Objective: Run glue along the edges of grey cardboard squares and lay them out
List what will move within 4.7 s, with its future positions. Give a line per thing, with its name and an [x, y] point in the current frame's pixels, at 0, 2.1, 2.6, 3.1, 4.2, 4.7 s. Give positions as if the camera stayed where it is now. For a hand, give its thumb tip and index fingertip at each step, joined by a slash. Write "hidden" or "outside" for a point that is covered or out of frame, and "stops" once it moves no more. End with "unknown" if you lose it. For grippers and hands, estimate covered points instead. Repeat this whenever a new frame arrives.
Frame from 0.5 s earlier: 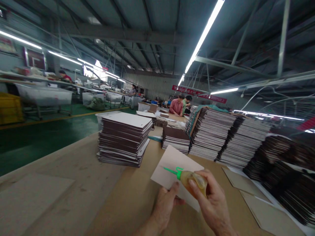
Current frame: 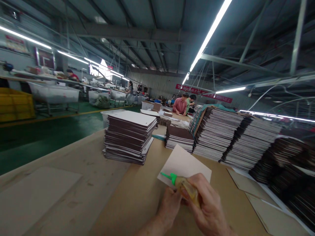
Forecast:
grey cardboard square: [185, 173] hidden hidden [188, 177] [189, 177] [191, 182]
glue bottle with green nozzle: [187, 189] [196, 193] hidden hidden [201, 188] [218, 168]
right hand: [188, 190]/[186, 187] [195, 196]/[188, 187] unknown

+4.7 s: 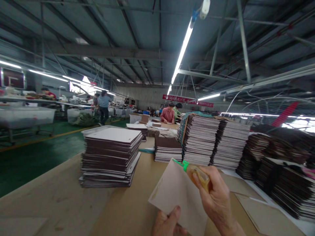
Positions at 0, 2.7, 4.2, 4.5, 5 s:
grey cardboard square: [180, 197] [188, 206] [192, 209] stops
glue bottle with green nozzle: [199, 177] [235, 199] [256, 219] [254, 221] [269, 233]
left hand: [179, 205]/[179, 205] [187, 217]/[186, 223] [193, 221]/[192, 227] [193, 218]/[191, 224] [191, 218]/[191, 230]
right hand: [197, 177]/[197, 173] [234, 200]/[230, 198] [252, 216]/[248, 213] [254, 222]/[251, 221] [263, 229]/[260, 227]

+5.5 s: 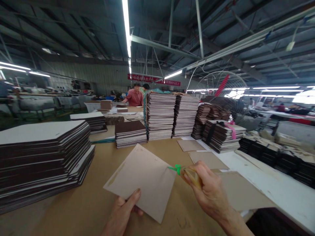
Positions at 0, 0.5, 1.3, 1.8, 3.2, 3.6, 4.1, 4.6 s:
grey cardboard square: [141, 181] [141, 180] [140, 180] [137, 177] [135, 178] [137, 178] [134, 178] [134, 176]
glue bottle with green nozzle: [191, 177] [197, 180] [194, 189] [195, 192] [187, 214] [187, 211] stops
left hand: [140, 190]/[143, 194] [140, 188]/[141, 194] [139, 188]/[140, 191] [136, 185]/[138, 186] [135, 185]/[136, 185] [135, 186]/[137, 187] [135, 184]/[136, 186] [134, 184]/[135, 185]
right hand: [192, 178]/[190, 178] [194, 179]/[193, 178] [191, 187]/[190, 186] [192, 192]/[192, 189] [187, 215]/[181, 209] [189, 212]/[182, 206] [185, 215]/[179, 211] [183, 217]/[178, 211]

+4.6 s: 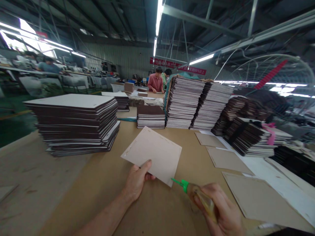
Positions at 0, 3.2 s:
grey cardboard square: [153, 154] outside
glue bottle with green nozzle: [202, 199] outside
left hand: [152, 162]/[152, 162] [255, 200]/[255, 204]
right hand: [199, 203]/[194, 197] outside

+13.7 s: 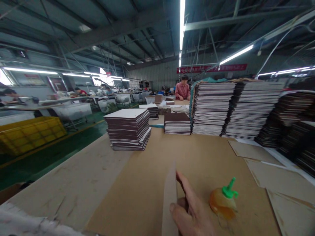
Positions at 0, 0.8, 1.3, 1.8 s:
grey cardboard square: [170, 203] [162, 200] [160, 202] [166, 201]
right hand: [173, 206]/[176, 173] [157, 194]/[158, 177] [158, 198]/[159, 176] [164, 193]/[163, 175]

